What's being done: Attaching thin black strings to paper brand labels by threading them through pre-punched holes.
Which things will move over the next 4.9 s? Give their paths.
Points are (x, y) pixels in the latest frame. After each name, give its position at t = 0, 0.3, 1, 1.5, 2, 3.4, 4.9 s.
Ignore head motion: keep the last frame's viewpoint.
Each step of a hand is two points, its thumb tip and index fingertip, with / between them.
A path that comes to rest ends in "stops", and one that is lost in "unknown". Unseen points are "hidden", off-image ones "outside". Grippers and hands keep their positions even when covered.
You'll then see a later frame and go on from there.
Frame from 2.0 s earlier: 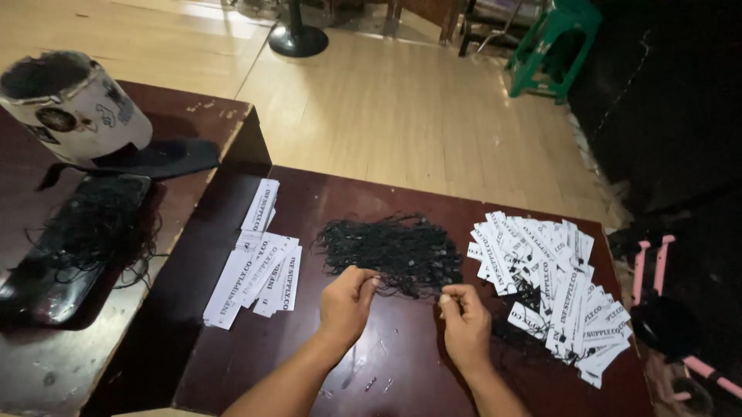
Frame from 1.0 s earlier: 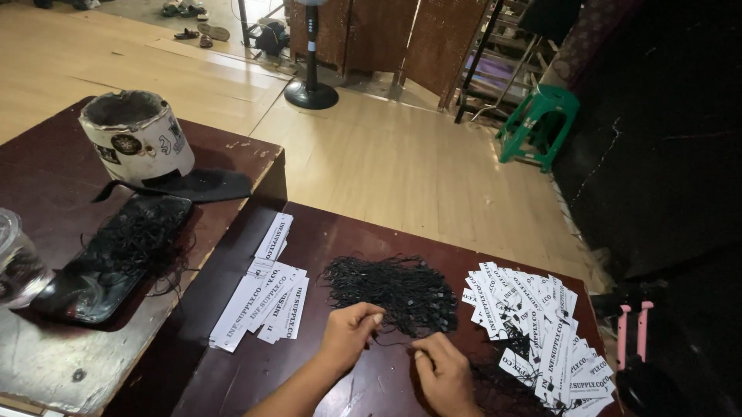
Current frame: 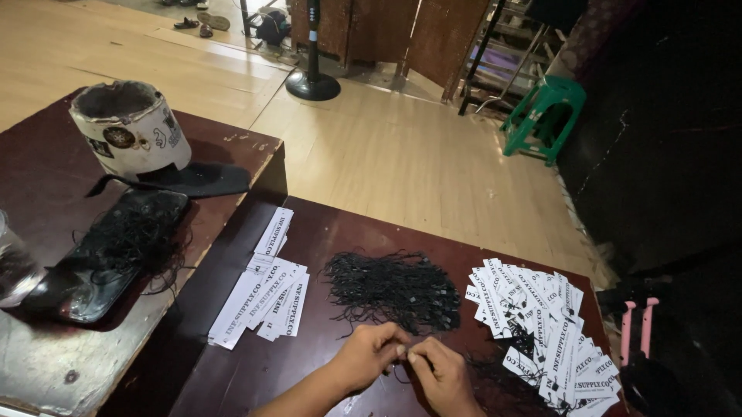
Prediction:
white paper brand label: hidden hidden hidden hidden hidden (257, 279) (372, 303)
left hand: (402, 347)/(406, 348) (402, 352)/(409, 336) (404, 350)/(413, 335) (366, 302)/(368, 297) (321, 283)/(303, 272) (294, 270)/(287, 273) (369, 310)/(381, 299)

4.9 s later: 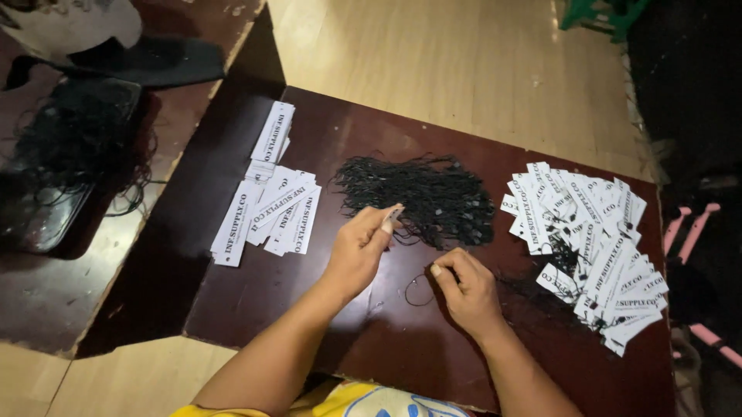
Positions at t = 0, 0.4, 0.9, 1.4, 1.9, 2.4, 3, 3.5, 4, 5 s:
thin black string: (415, 288) (425, 293) hidden hidden hidden (431, 294) (431, 295) (429, 297) (431, 280) (416, 254)
white paper brand label: (392, 218) (412, 272) (430, 275) (421, 287) (429, 261) (416, 255) (419, 281) (419, 291) (416, 303) (431, 250)
left hand: (388, 225)/(403, 213) (421, 255)/(435, 246) (423, 275)/(435, 272) (430, 280)/(436, 277) (431, 271)/(440, 242) (415, 247)/(417, 230) (427, 267)/(436, 251) (425, 266)/(438, 262) (430, 270)/(432, 269) (393, 230)/(392, 234)
right hand: (437, 265)/(436, 271) (444, 260)/(442, 270) (453, 260)/(452, 263) (448, 264)/(446, 269) (466, 254)/(463, 257) (449, 263)/(446, 271) (449, 261)/(445, 270) (446, 265)/(443, 273) (440, 273)/(436, 280) (455, 262)/(455, 272)

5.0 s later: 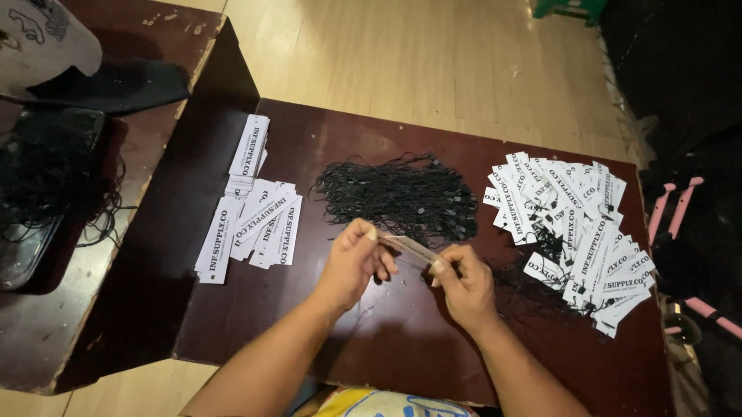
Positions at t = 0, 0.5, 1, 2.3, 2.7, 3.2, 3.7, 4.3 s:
thin black string: (400, 255) (394, 239) (420, 253) (547, 317) (514, 291) hidden hidden hidden
white paper brand label: (414, 249) (444, 233) (450, 225) (600, 255) (556, 252) hidden hidden hidden
thin black string: hidden hidden hidden hidden hidden (418, 246) (414, 247) (422, 267)
left hand: (375, 233)/(374, 237) (346, 211)/(344, 217) (385, 250)/(380, 252) (407, 265)/(411, 250) (404, 263)/(410, 248) (395, 251)/(402, 245) (399, 252)/(403, 247) (415, 279)/(423, 273)
right hand: (439, 259)/(440, 269) (454, 250)/(454, 256) (465, 248)/(463, 250) (591, 279)/(604, 274) (536, 272)/(544, 262) (432, 254)/(431, 243) (426, 252)/(432, 253) (432, 266)/(432, 267)

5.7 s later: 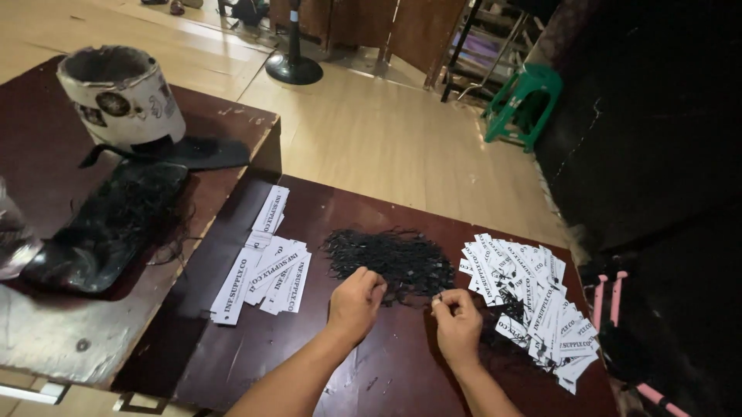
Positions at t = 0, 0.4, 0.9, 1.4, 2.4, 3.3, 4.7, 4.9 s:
thin black string: (409, 301) (408, 299) (409, 299) (408, 297) (409, 299) (412, 299) (387, 300) (388, 302)
left hand: (379, 287)/(381, 288) (375, 285)/(377, 288) (373, 284)/(375, 284) (378, 286)/(376, 284) (375, 285)/(374, 284) (372, 287)/(371, 287) (385, 297)/(388, 281) (389, 295)/(394, 280)
right hand: (438, 302)/(442, 309) (439, 301)/(441, 308) (443, 298)/(445, 304) (440, 301)/(442, 303) (446, 301)/(448, 305) (455, 302)/(460, 306) (389, 302)/(388, 296) (392, 307)/(387, 303)

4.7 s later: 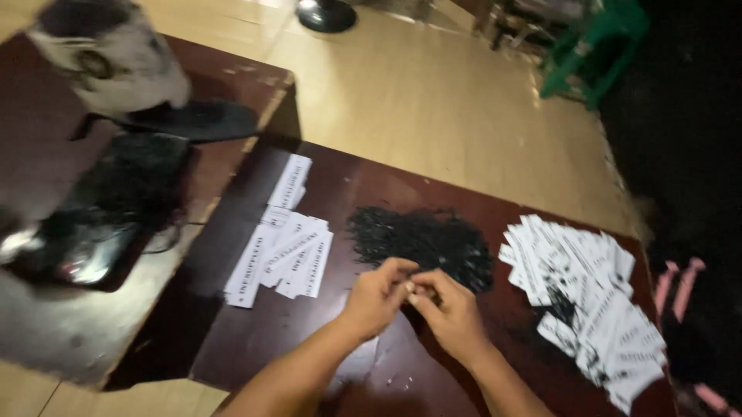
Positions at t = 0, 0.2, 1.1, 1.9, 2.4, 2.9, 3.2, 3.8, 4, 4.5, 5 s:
thin black string: (410, 291) (412, 292) (421, 303) (418, 302) (418, 302) (420, 300) (431, 298) (449, 284) stops
white paper brand label: (297, 248) (297, 248) (297, 248) (311, 222) (316, 217) (324, 221) (406, 234) (431, 282) (432, 287) (431, 293) (433, 295)
left hand: (408, 287)/(413, 268) (413, 286)/(421, 269) (334, 246)/(323, 233) (308, 224)/(299, 231) (316, 215)/(310, 221) (328, 215)/(326, 204) (412, 234)/(420, 228) (439, 260)/(442, 283) (438, 271)/(453, 274) (449, 273)/(458, 267) (446, 272)/(455, 269)
right hand: (413, 294)/(412, 287) (416, 298)/(410, 293) (429, 291)/(426, 296) (427, 289)/(425, 291) (429, 289)/(425, 294) (430, 289)/(426, 294) (440, 286)/(436, 290) (458, 278)/(453, 284) (460, 276)/(457, 281) stops

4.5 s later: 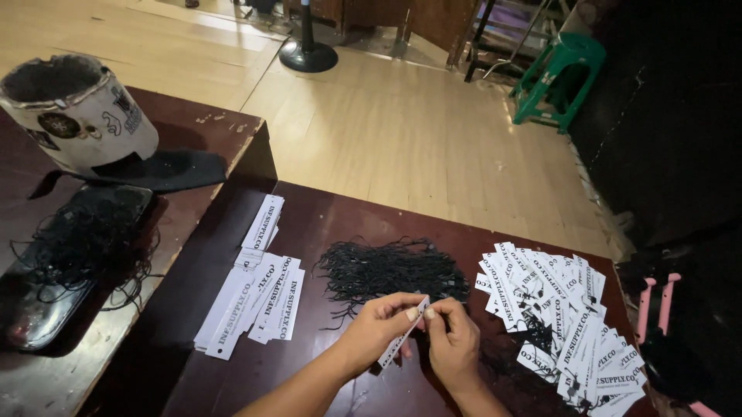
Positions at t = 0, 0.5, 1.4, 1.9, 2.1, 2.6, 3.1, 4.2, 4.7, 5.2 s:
thin black string: (424, 321) (422, 323) (420, 323) (418, 326) (418, 326) (417, 326) (415, 327) stops
white paper brand label: (405, 330) (406, 333) (411, 324) (409, 325) (409, 325) (404, 332) (395, 343) (401, 349) (398, 352) (406, 356)
left hand: (419, 310)/(430, 302) (416, 309)/(426, 305) (417, 313)/(423, 312) (417, 314)/(421, 315) (414, 314)/(419, 317) (415, 315)/(417, 320) (413, 311)/(414, 323) stops
right hand: (433, 311)/(429, 317) (430, 312)/(429, 314) (430, 314)/(427, 319) (426, 315)/(425, 323) (426, 316)/(424, 322) stops

